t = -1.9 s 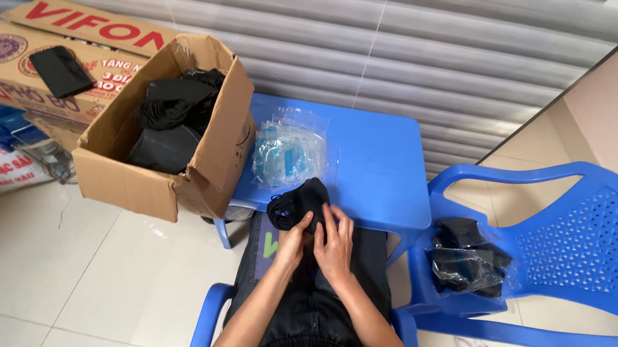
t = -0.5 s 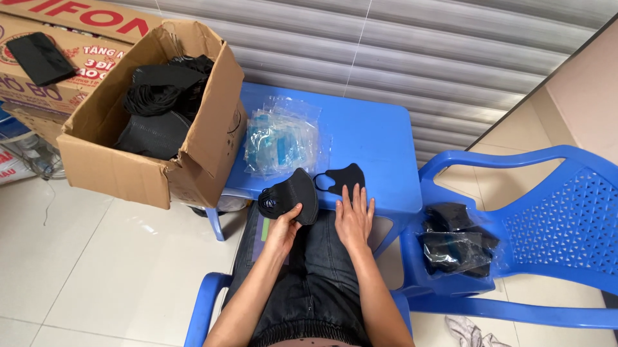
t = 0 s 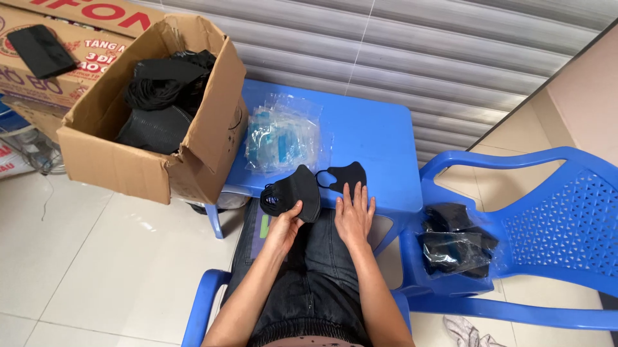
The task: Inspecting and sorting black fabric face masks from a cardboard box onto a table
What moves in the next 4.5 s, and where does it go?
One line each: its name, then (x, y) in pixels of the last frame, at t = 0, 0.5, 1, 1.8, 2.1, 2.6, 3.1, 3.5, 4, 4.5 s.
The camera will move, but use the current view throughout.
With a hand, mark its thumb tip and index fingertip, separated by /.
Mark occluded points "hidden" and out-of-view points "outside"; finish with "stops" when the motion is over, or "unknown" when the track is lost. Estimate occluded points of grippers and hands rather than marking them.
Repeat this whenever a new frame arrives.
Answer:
left hand: (303, 198)/(294, 190) (312, 203)/(297, 194) (308, 205)/(299, 198) (300, 201)/(294, 196) (301, 203)/(294, 197) (304, 204)/(296, 198) (306, 202)/(301, 197) (312, 207)/(302, 200) stops
right hand: (339, 195)/(345, 179) (320, 203)/(328, 182) (313, 208)/(314, 203) (358, 185)/(361, 183) (358, 189)/(366, 186) (352, 194)/(361, 184) (353, 196)/(359, 187) (317, 207)/(328, 188) (321, 205)/(330, 185) (322, 206)/(329, 185)

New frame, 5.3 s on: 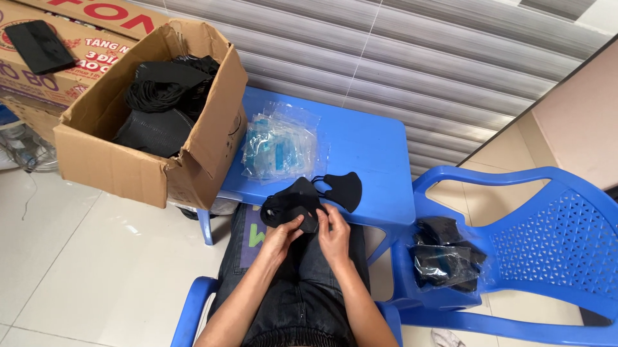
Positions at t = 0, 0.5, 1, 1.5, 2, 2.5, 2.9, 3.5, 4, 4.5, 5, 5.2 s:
black fabric face mask: (300, 204) (341, 187) (340, 187) (341, 186) (348, 189) (348, 189) (348, 189) (348, 189) hidden hidden hidden hidden
black fabric face mask: hidden hidden hidden hidden hidden hidden (295, 200) (326, 189) (343, 188) (342, 187) (349, 188) (349, 188)
right hand: (319, 210)/(319, 205) (349, 197)/(359, 192) (347, 197)/(360, 189) (345, 200)/(346, 193) (312, 214)/(322, 194) (319, 211)/(326, 192) (311, 215)/(311, 207) (335, 200)/(338, 205) (351, 197)/(361, 194) (348, 199)/(364, 189) (315, 206)/(326, 191) (312, 211)/(322, 192)

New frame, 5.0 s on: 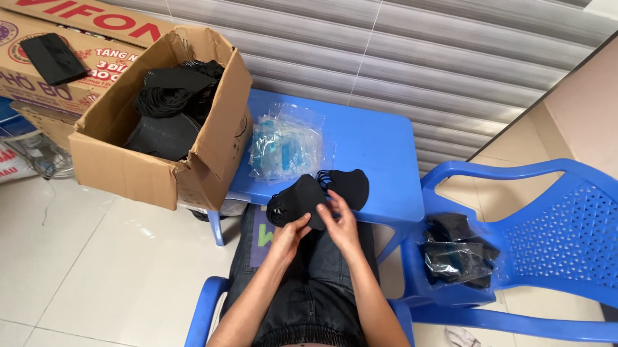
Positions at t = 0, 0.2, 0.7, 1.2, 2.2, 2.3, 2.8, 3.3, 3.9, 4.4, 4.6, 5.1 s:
black fabric face mask: hidden hidden hidden hidden (325, 194) (346, 179) (348, 187) (347, 186) (352, 189) stops
left hand: (310, 213)/(297, 208) (312, 217)/(296, 209) (311, 217)/(298, 210) (309, 215)/(296, 209) (307, 218)/(292, 211) (305, 217)/(290, 210) (307, 217)/(289, 210) (310, 218)/(293, 209) (316, 220)/(312, 212) (315, 222)/(310, 214) stops
right hand: (319, 205)/(329, 191) (316, 211)/(324, 192) (322, 209)/(328, 189) (319, 212)/(322, 191) (340, 199)/(342, 196) (353, 194)/(355, 192) (358, 198)/(367, 193) (358, 198)/(361, 192) (327, 212)/(334, 197) (324, 216)/(336, 195) (324, 217)/(335, 194) (322, 219)/(321, 213)

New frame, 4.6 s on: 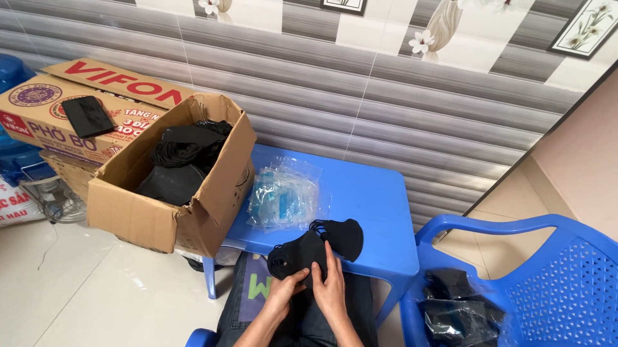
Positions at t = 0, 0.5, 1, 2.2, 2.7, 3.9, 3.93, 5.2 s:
black fabric face mask: hidden (297, 253) (298, 253) (340, 235) stops
right hand: (315, 264)/(327, 241) (312, 266)/(312, 260) (317, 263)/(319, 259) (351, 246)/(362, 235) (352, 244)/(357, 236) (316, 263)/(323, 243) (317, 263)/(323, 243) (316, 264)/(319, 262)

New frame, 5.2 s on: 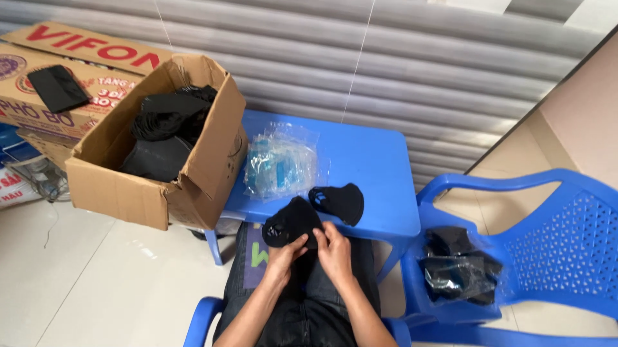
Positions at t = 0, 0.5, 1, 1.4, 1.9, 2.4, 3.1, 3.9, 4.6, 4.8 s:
stack of black face masks: (290, 226) (288, 224) (292, 225) (293, 224) (298, 224) (305, 227) (297, 226) (289, 226) stops
black fabric face mask: (299, 220) (341, 196) (340, 199) (341, 199) (341, 198) (344, 201) (344, 201) (344, 201) (344, 201) hidden
black fabric face mask: hidden hidden hidden hidden hidden hidden hidden (299, 220) (319, 207) (342, 194)
right hand: (316, 231)/(319, 228) (348, 208)/(351, 206) (351, 208)/(360, 200) (348, 209)/(364, 196) (350, 210)/(358, 198) (317, 232)/(325, 210) (316, 233)/(324, 210) (313, 235)/(313, 226) (330, 217)/(332, 215) (350, 206)/(352, 204)

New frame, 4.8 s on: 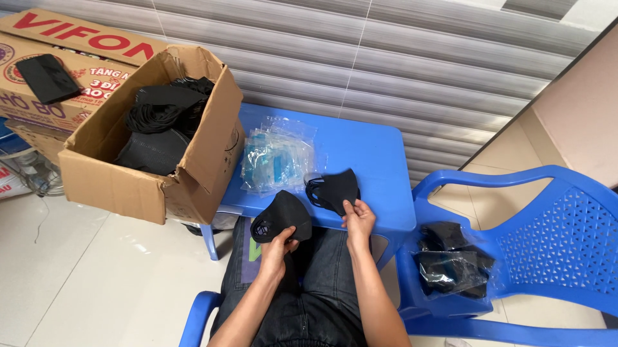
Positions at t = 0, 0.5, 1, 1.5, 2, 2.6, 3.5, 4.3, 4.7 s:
black fabric face mask: hidden hidden hidden hidden hidden hidden (297, 215) (337, 192) (337, 193)
left hand: (295, 228)/(284, 223) (296, 229)/(284, 222) (296, 227)/(287, 221) (303, 228)/(291, 223) (304, 230)/(295, 224) (303, 230)/(295, 224) (302, 230)/(297, 224) (292, 228)/(283, 225) (294, 227)/(286, 223)
right hand: (345, 201)/(348, 200) (345, 205)/(356, 199) (342, 204)/(350, 197) (331, 218)/(330, 208) (320, 227)/(321, 210) (316, 229)/(323, 207) (318, 228)/(317, 226) (347, 202)/(354, 196) (344, 204)/(352, 196)

